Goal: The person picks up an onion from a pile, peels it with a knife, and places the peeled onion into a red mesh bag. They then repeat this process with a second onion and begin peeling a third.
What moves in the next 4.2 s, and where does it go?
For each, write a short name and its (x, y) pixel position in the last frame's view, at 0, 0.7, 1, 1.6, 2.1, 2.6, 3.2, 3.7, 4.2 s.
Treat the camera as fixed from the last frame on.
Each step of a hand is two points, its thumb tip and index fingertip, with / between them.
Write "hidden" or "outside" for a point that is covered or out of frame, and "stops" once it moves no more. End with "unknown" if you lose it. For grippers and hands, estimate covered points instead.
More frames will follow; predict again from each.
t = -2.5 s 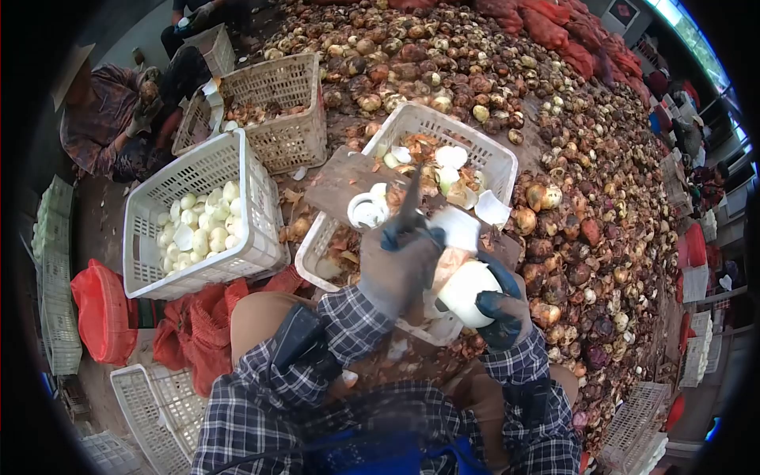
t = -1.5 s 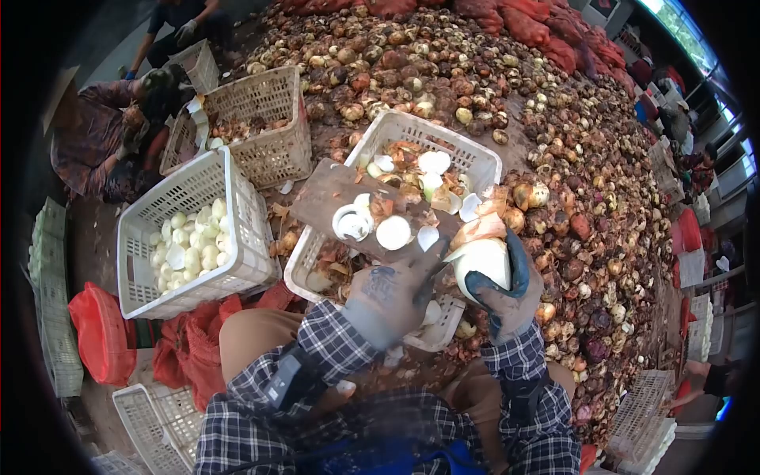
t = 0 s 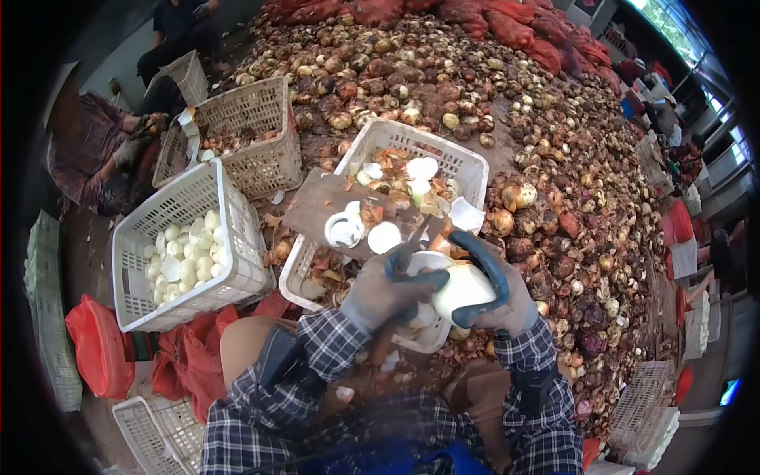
knife with wooden handle: (403, 259) (392, 242) (448, 287) (437, 288) (395, 250) (402, 256) (427, 272) (391, 224) (429, 259)
white peeled onion: (463, 292) (471, 269) (479, 262) (475, 269) (464, 287) (542, 271) outside hidden hidden
left hand: (439, 281)/(432, 255) (403, 247)/(388, 210) (424, 292)/(431, 248) (420, 299)/(433, 238) (404, 267)/(405, 222) (401, 266)/(404, 237) (436, 288)/(440, 273) (421, 224)/(409, 193) (449, 253)/(440, 240)
right hand: (451, 323)/(462, 239) (499, 272)/(473, 238) (505, 265)/(485, 240) (480, 281)/(483, 228) (441, 324)/(471, 234) (593, 261)/(516, 228) outside (615, 289)/(610, 284) (527, 287)/(526, 297)

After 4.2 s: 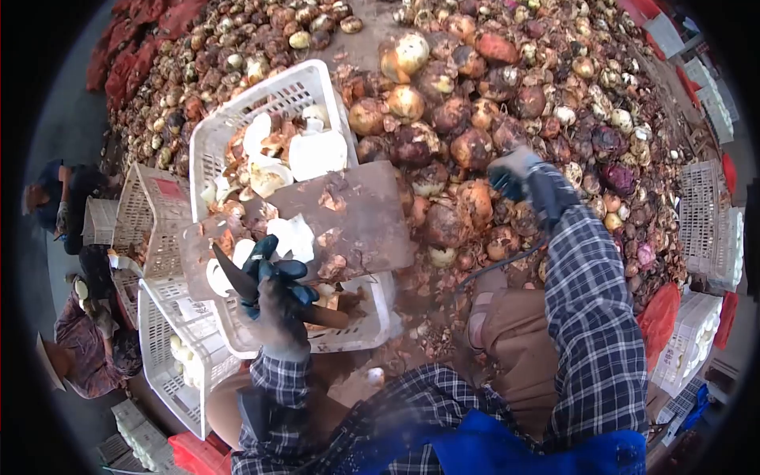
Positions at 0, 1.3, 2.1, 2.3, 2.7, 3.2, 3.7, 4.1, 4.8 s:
knife with wooden handle: (253, 292) (281, 334) (303, 371) (329, 398) (323, 318) (315, 314) (314, 308) (316, 321) (315, 334)
large brown-skinned onion: hidden (330, 249) (326, 257) (314, 269) (323, 268) (319, 268) (307, 277) (298, 285) (306, 279)
left hand: (265, 268)/(267, 242) (316, 343)/(251, 290) (315, 381)/(320, 362) (342, 424)/(332, 390) (338, 339)/(310, 306) (315, 315)/(303, 299) (330, 331)/(314, 309) (326, 337)/(314, 317) (324, 344)/(308, 323)
right hand: (486, 164)/(494, 176) (346, 307)/(320, 166) (321, 260)/(311, 197) (317, 268)/(302, 206) (316, 258)/(316, 207) (310, 254)/(311, 205) (296, 268)/(298, 213) (281, 284)/(293, 222) (296, 277)/(303, 214)

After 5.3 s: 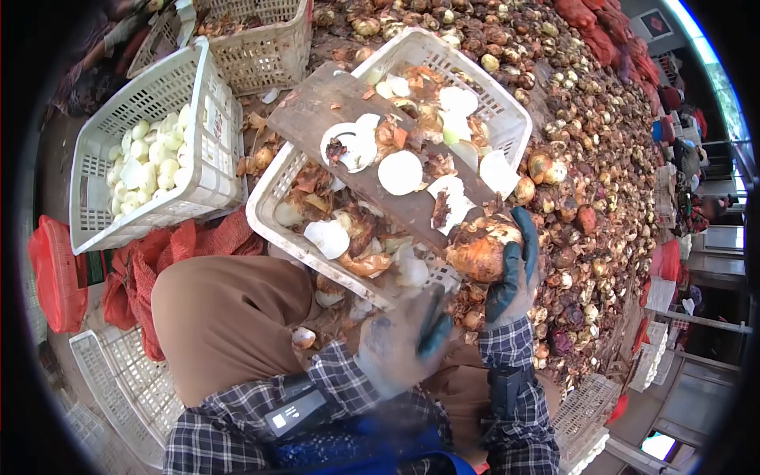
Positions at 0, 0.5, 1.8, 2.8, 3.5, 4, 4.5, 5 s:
knife with wooden handle: (431, 313) (463, 272) (456, 263) (456, 218) (416, 168) (451, 209) (458, 254) (477, 267)
large brown-skinned onion: (483, 247) (483, 243) (477, 238) (491, 202) (496, 210) (483, 206) (487, 239) (495, 236)
left hand: (444, 324)/(436, 283) (459, 300)/(443, 262) (448, 306)/(438, 279) (450, 260)/(441, 233) (417, 188)/(393, 176) (456, 232)/(447, 212) (453, 281)/(443, 253) (467, 293)/(455, 262)
right hand: (519, 242)/(515, 214) (508, 243)/(513, 212) (511, 230)/(511, 202) (514, 181)/(522, 169) (507, 201)/(506, 170) (508, 184)/(506, 177) (532, 233)/(524, 203) (532, 235)/(524, 210)

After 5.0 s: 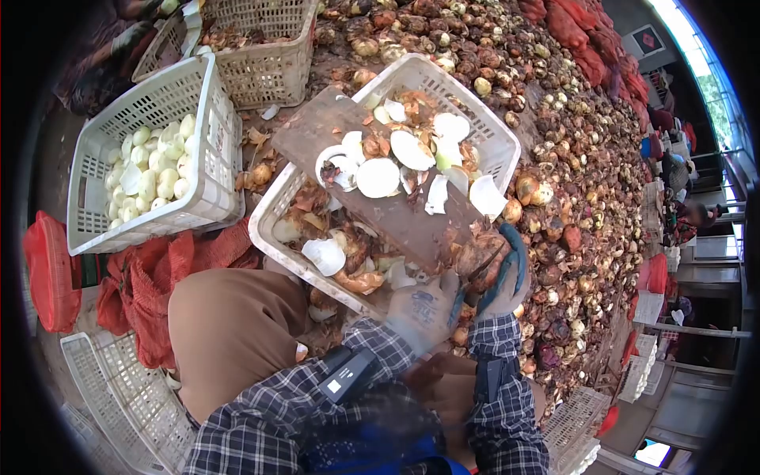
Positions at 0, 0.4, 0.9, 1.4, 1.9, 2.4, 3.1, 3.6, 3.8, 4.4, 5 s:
knife with wooden handle: (465, 285) (471, 273) (465, 273) (460, 270) (450, 257) (441, 269) (435, 251) (436, 255) (416, 234) (465, 217) (504, 208)
large brown-skinned onion: (482, 256) (482, 255) (482, 260) (480, 255) (479, 255) (477, 258) (485, 262) (488, 261) (493, 261) (500, 258) (536, 299)
round onion end slice: hidden hidden hidden hidden hidden hidden (461, 233) (459, 231) (437, 206) (450, 205) (450, 205)
left hand: (457, 309)/(445, 281) (450, 305)/(441, 282) (453, 300)/(444, 283) (444, 312)/(438, 285) (444, 293)/(437, 271) (439, 283)/(425, 269) (433, 261)/(415, 250) (435, 278)/(420, 267) (428, 258)/(411, 247) (477, 235)/(458, 223) (503, 253)/(500, 221)
right hand: (517, 256)/(510, 232) (508, 255)/(509, 233) (510, 256)/(511, 234) (506, 249)/(509, 229) (509, 246)/(509, 227) (518, 250)/(510, 229) (525, 253)/(511, 227) (475, 281)/(522, 240) (484, 281)/(521, 245) (514, 262)/(508, 246) (584, 334)/(525, 257)

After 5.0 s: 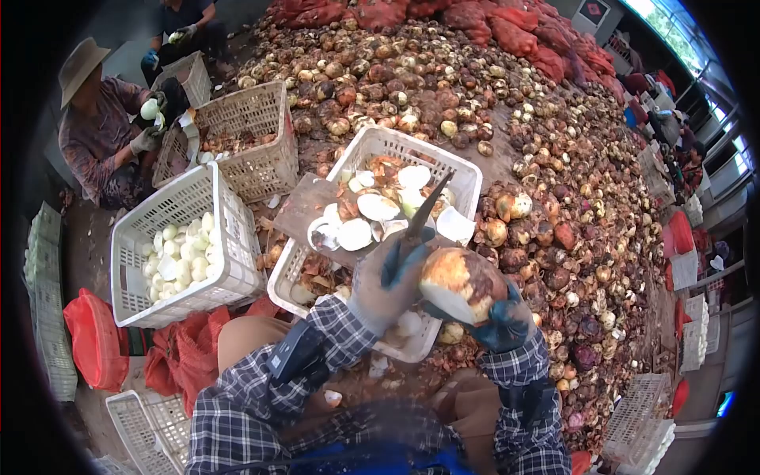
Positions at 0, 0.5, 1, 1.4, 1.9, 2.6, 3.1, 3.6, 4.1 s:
knife with wooden handle: (416, 226) (389, 285) (403, 294) (424, 305) (420, 308) (422, 307) (412, 306) stops
large brown-skinned onion: (461, 285) (488, 282) (490, 278) (502, 266) (486, 274) (491, 267) (488, 266) (472, 291) (480, 285)
left hand: (423, 258)/(420, 236) (402, 304)/(413, 268) (411, 311)/(416, 288) (416, 340)/(423, 312) (406, 341)/(418, 304) (408, 349)/(416, 304) (401, 340)/(414, 294) (402, 340)/(412, 301) (400, 340)/(409, 312)
right hand: (507, 301)/(454, 258) (474, 330)/(502, 243) (474, 330)/(509, 243) (479, 304)/(525, 234) (460, 321)/(507, 238) (468, 310)/(517, 234) (484, 315)/(505, 232) (464, 340)/(486, 246) (464, 337)/(502, 237)

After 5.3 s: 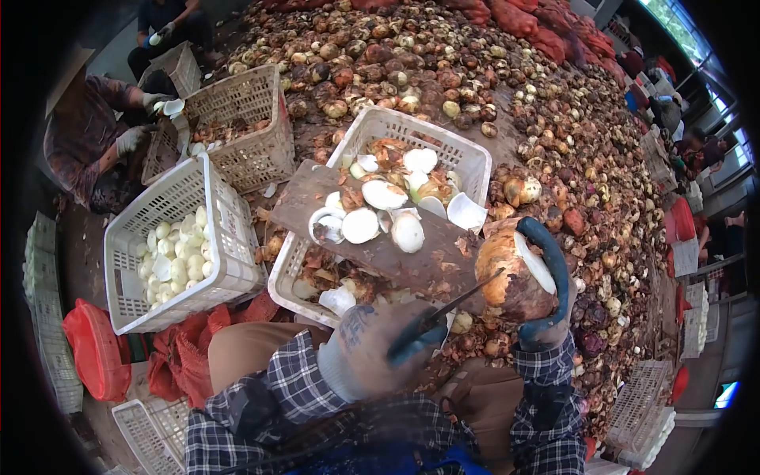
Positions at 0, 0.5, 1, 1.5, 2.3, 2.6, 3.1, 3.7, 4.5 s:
knife with wooden handle: (442, 311) (442, 321) (456, 305) (444, 300) (409, 273) (419, 265) (405, 319) (390, 307) (376, 208)
large brown-skinned onion: (518, 271) (529, 260) (503, 265) (496, 267) (491, 269) (484, 277) (484, 279) (447, 273) (448, 276)
left hand: (424, 345)/(432, 317) (425, 341)/(437, 315) (437, 328)/(441, 288) (421, 325)/(423, 274) (419, 293)/(420, 280) (420, 286)/(418, 270) (409, 249)/(431, 260) (390, 238)/(408, 236) (420, 226)/(409, 201)
right hand: (526, 329)/(532, 226) (563, 296)/(538, 245) (550, 292)/(516, 244) (546, 290)/(511, 244) (524, 303)/(498, 237) (502, 315)/(487, 243) (522, 287)/(472, 242) (466, 293)/(467, 243) (461, 308)/(468, 254)

